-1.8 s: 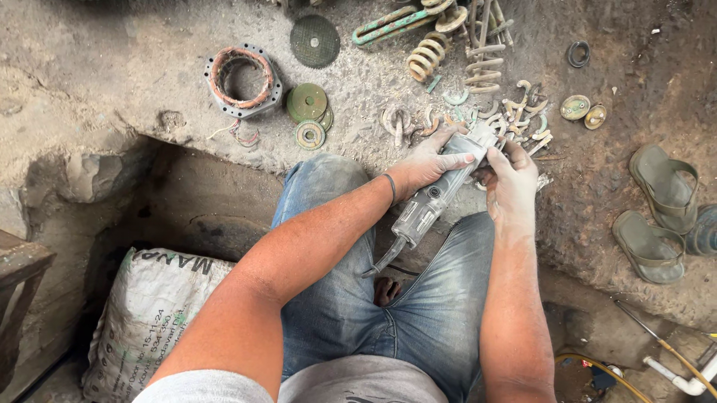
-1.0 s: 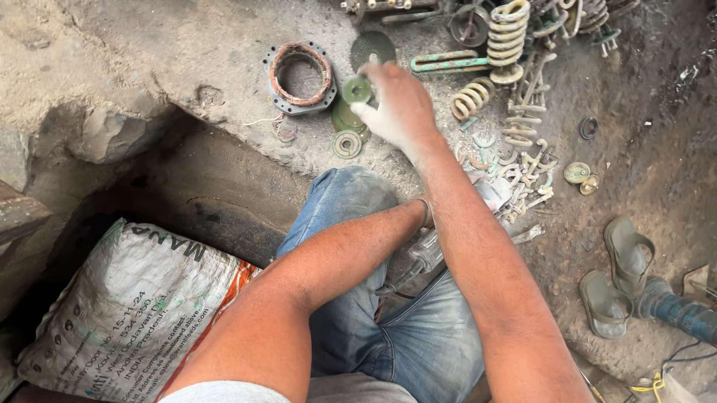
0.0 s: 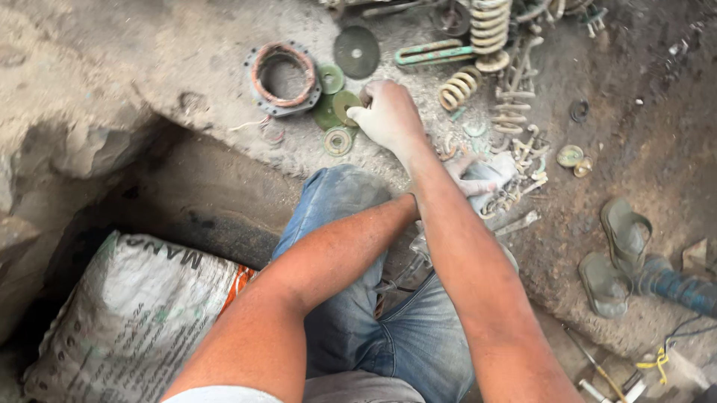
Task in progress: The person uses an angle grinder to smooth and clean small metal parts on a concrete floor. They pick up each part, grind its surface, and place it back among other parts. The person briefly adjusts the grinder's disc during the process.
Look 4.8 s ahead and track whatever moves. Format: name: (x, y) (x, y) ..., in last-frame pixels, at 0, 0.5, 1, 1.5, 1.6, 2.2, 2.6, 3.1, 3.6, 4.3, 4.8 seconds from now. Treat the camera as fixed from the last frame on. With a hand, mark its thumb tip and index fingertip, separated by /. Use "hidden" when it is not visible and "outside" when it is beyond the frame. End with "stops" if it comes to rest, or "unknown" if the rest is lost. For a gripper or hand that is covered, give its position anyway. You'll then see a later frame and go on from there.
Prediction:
grey angle grinder: (470, 201) (460, 211) (459, 212) (452, 207) stops
olive green cutting disc: (347, 107) (541, 181) (508, 173) (515, 172) stops
round metal lock nut: hidden hidden hidden (538, 196) (538, 194) (517, 182) (512, 180) (513, 180) (515, 180) stops
left hand: (486, 203)/(485, 166) (491, 187)/(491, 156) (491, 187)/(488, 157) (483, 183)/(481, 154) (484, 185)/(480, 157) (486, 191)/(484, 160) (487, 191)/(484, 158) (490, 191)/(488, 161) (489, 190)/(488, 161) (489, 187)/(486, 157) (489, 186)/(483, 152)
right hand: (349, 115)/(362, 107) (546, 191)/(537, 187) (517, 183)/(506, 185) (531, 208)/(540, 186) (538, 200)/(540, 185) (523, 185)/(525, 180) (516, 183)/(519, 182) (519, 181)/(519, 188) (519, 185)/(521, 189) (550, 194)/(539, 194) (535, 208)/(532, 217)

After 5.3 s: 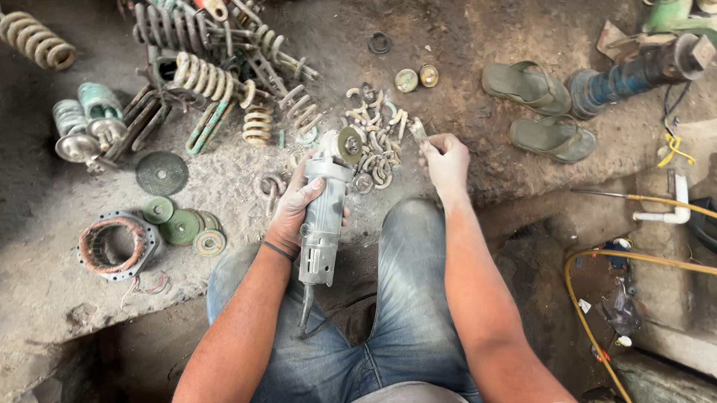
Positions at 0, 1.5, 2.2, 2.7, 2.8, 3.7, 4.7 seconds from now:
grey angle grinder: (324, 213) (324, 217) (325, 219) (381, 285) (384, 295) (403, 212) (337, 192)
olive green cutting disc: (350, 146) (346, 151) (329, 142) (409, 226) (411, 234) (442, 147) (304, 156)
round metal lock nut: (353, 146) hidden (332, 142) (412, 227) (414, 235) (443, 145) (301, 158)
coiled metal tube with straight stem: (270, 188) (270, 188) (270, 188) (270, 188) (270, 188) (270, 188) (267, 170)
left hand: (320, 181)/(320, 147) (321, 183)/(317, 154) (330, 194)/(325, 172) (395, 299)/(409, 222) (389, 306)/(408, 235) (376, 277)/(384, 251) (273, 174)/(263, 148)
right hand: (421, 146)/(424, 144) (370, 143)/(368, 140) (365, 214)/(366, 205) (399, 288)/(342, 255) (411, 301)/(345, 278) (406, 203)/(393, 195) (323, 204)/(330, 188)

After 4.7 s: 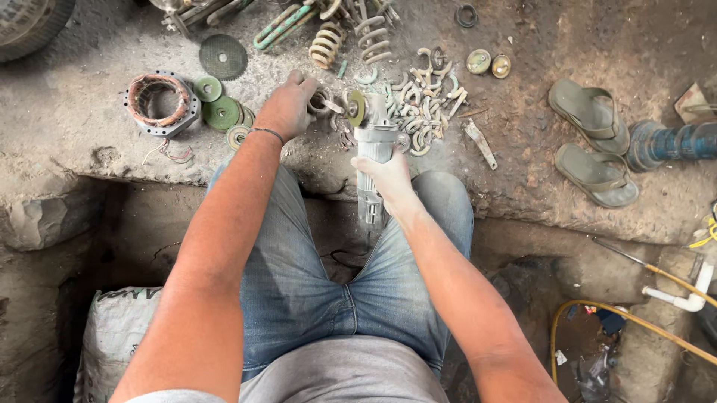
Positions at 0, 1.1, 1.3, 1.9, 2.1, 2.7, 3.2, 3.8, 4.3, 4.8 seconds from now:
olive green cutting disc: (356, 107) (347, 109) (348, 109) (347, 113) (345, 114) (344, 117) (344, 116) (346, 115) (350, 109) (354, 104)
left hand: (315, 117)/(315, 87) (318, 117)/(318, 95) (321, 117)/(319, 97) (323, 117)/(320, 98) (325, 116)/(320, 98) (328, 112)/(320, 97) (327, 114)/(319, 99) (329, 115)/(323, 98) (321, 121)/(320, 88) (318, 127)/(312, 110)
right hand: (357, 160)/(368, 148) (350, 158)/(356, 151) (351, 159)/(356, 151) (350, 162)/(356, 152) (350, 163)/(358, 152) (350, 164)/(360, 151) (349, 163)/(360, 152) (352, 161)/(361, 151) (356, 147)/(363, 127) (353, 157)/(358, 150)

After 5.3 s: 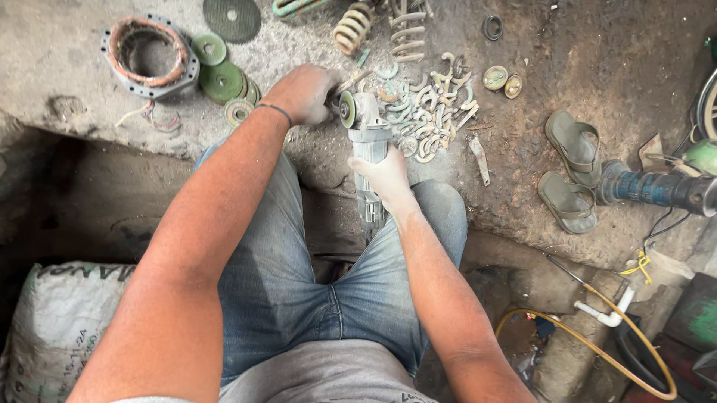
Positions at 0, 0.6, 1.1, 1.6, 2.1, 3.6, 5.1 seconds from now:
grey angle grinder: (369, 157) (373, 154) (373, 154) (401, 145) (404, 139) (417, 142) (391, 146)
olive green cutting disc: (347, 109) (352, 107) (352, 109) (411, 92) (411, 82) (440, 86) (381, 95)
round metal lock nut: (344, 110) (347, 108) (348, 109) (409, 90) (408, 80) (438, 83) (379, 94)
coiled metal tube with straight stem: (337, 93) (341, 96) (343, 94) (344, 88) (331, 55) (334, 100) (339, 96)
left hand: (327, 110)/(329, 93) (330, 115)/(332, 94) (333, 118)/(335, 94) (340, 103)/(329, 80) (348, 85)/(326, 62) (346, 115)/(323, 98) (327, 106)/(329, 83)
right hand: (353, 161)/(361, 149) (353, 160)/(366, 144) (354, 160)/(369, 146) (386, 142)/(389, 134) (387, 141)/(391, 131) (406, 136)/(416, 127) (374, 149)/(380, 140)

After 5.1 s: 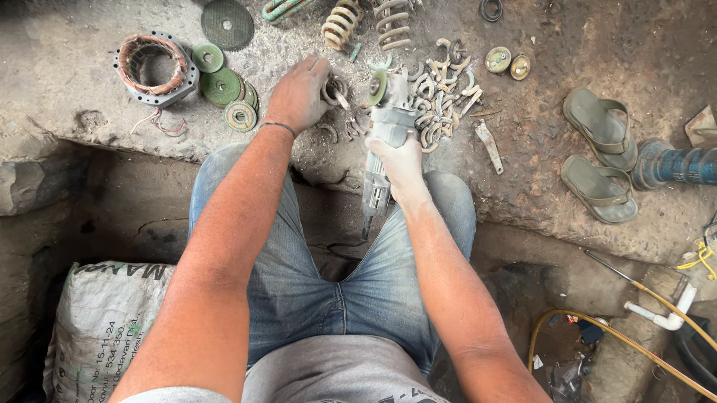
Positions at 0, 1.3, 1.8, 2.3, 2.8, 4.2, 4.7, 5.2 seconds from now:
grey angle grinder: (388, 139) (372, 151) (371, 150) (381, 141) (380, 145) (374, 149) stops
olive green cutting disc: (375, 87) (349, 105) (346, 104) (370, 89) (364, 92) (355, 101) stops
round metal lock nut: (373, 86) hidden hidden (367, 88) (361, 92) (352, 100) (349, 104) (348, 106)
left hand: (324, 103)/(325, 80) (324, 97)/(331, 83) (326, 95)/(332, 79) (322, 98)/(334, 78) (323, 108)/(325, 81) (327, 117)/(321, 96) (332, 119)/(323, 90) (332, 120)/(324, 91)
right hand: (370, 142)/(377, 133) (355, 156)/(366, 146) (353, 156)/(367, 147) (364, 143)/(368, 138) (363, 146)/(370, 138) (359, 152)/(363, 147) (356, 155)/(360, 150) (356, 158)/(361, 150)

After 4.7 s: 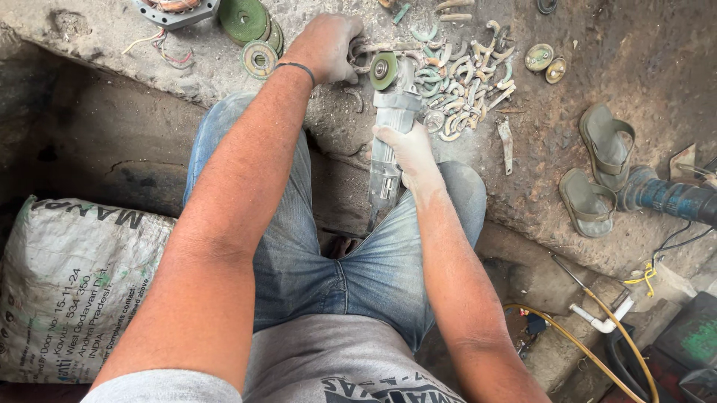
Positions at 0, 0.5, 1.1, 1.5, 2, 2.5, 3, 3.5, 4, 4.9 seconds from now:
grey angle grinder: (392, 125) (394, 125) (394, 126) (395, 126) (406, 127) (425, 118) (432, 117) (439, 112) (434, 115) (440, 116)
olive green cutting disc: (383, 71) (381, 71) (378, 70) (378, 70) (401, 68) (449, 51) (469, 53) (476, 51) (470, 53) (485, 57)
round metal lock nut: (380, 69) (377, 71) (375, 71) (375, 70) (398, 67) (447, 49) (467, 51) (475, 49) (468, 51) (484, 54)
coiled metal tube with straight stem: (361, 55) (362, 54) (362, 56) (363, 57) (363, 55) (356, 47) (347, 50) (355, 16) (310, 54) (314, 13)
left hand: (354, 81)/(351, 46) (353, 82)/(352, 48) (355, 86)/(353, 50) (355, 86)/(354, 50) (353, 86)/(354, 53) (353, 68)/(357, 32) (356, 68)/(346, 24) (376, 42)/(352, 12) (317, 72)/(298, 51) (384, 56)/(376, 58)
right hand: (377, 129)/(380, 124) (374, 131)/(380, 123) (375, 129)/(381, 120) (375, 128)/(381, 121) (388, 126)/(393, 117) (414, 108)/(414, 105) (425, 102)/(426, 97) (429, 100)/(432, 94) (426, 103)/(427, 96) (436, 101)/(433, 97)

